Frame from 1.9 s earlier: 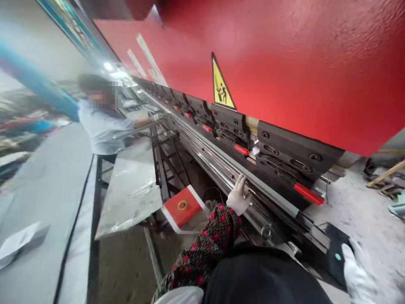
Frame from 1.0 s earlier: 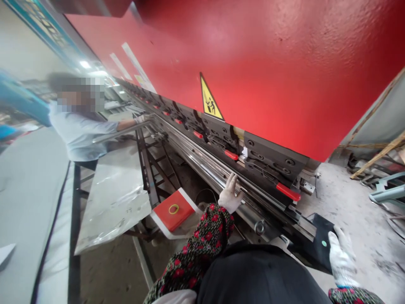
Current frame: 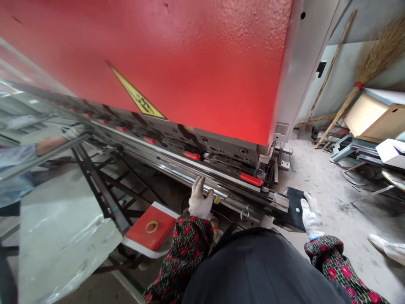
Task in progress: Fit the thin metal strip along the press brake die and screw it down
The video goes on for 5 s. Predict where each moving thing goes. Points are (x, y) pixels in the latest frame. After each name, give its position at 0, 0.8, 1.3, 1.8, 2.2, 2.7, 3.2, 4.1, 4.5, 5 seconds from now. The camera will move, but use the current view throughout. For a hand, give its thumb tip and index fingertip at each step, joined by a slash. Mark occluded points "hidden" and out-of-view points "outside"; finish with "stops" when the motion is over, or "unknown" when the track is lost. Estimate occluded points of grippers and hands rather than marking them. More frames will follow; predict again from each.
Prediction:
long thin metal strip: (174, 158) (174, 158) (174, 158) (174, 158) (174, 158) (165, 153) (174, 151) (160, 149) (136, 150) (121, 152)
left hand: (210, 189)/(204, 176) (211, 193)/(206, 182) (209, 196)/(204, 184) (210, 190)/(207, 186) (222, 173)/(223, 174) (228, 162)/(229, 160) (226, 163)/(227, 157) (229, 163)/(230, 161) (229, 164)/(230, 161) unknown
right hand: (303, 200)/(303, 194) (303, 199)/(302, 193) (287, 172)/(272, 170) (298, 169)/(281, 165) (298, 176)/(286, 169) (290, 176)/(279, 170) (300, 179)/(289, 170) (288, 187)/(283, 178) (248, 177)/(248, 172) (247, 176)/(247, 166)

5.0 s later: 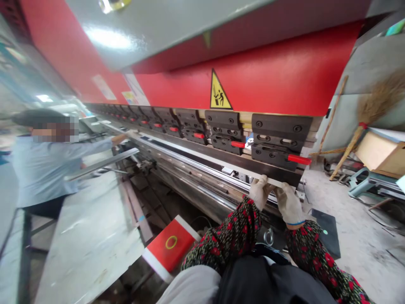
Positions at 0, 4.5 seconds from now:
long thin metal strip: (202, 157) (257, 162)
right hand: (281, 185)/(279, 178) (317, 225)/(316, 218)

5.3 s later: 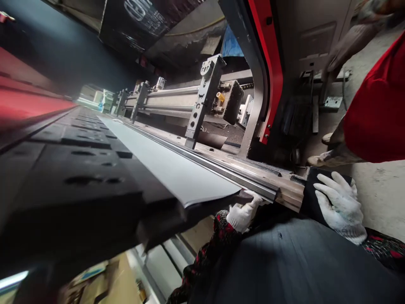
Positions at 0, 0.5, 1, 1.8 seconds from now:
long thin metal strip: (165, 165) (126, 186) (87, 208) (87, 208)
left hand: (257, 195)/(258, 201) (227, 215)/(232, 208) (220, 225)/(226, 218) (232, 233)/(237, 232)
right hand: (318, 191)/(315, 186) (316, 213)/(314, 204) (229, 222)/(235, 204) (249, 224)/(251, 202)

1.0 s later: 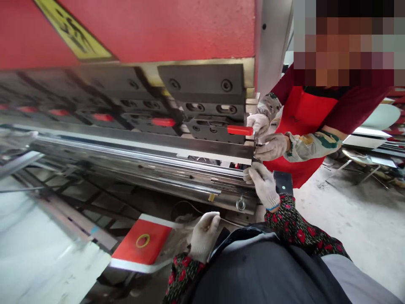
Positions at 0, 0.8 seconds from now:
left hand: (218, 216)/(219, 216) (228, 225)/(231, 227)
right hand: (250, 168)/(248, 167) (255, 181)/(252, 172)

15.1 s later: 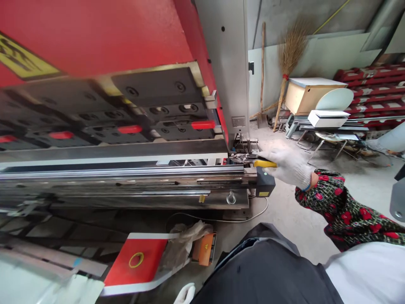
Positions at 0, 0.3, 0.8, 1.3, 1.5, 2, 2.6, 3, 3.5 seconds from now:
long thin metal strip: (127, 160) (127, 160) (127, 160) (127, 160) (127, 160) (152, 153) (152, 152) (150, 152) (144, 151)
yellow-handled locking pliers: (253, 161) (255, 161) (250, 151) (255, 158) (254, 159) (255, 162) stops
right hand: (264, 167)/(256, 155) (266, 163)/(263, 152) (268, 140)/(264, 134) (271, 153)/(269, 152) (270, 160)/(267, 157) (267, 163)/(263, 161) (266, 160)/(263, 164) stops

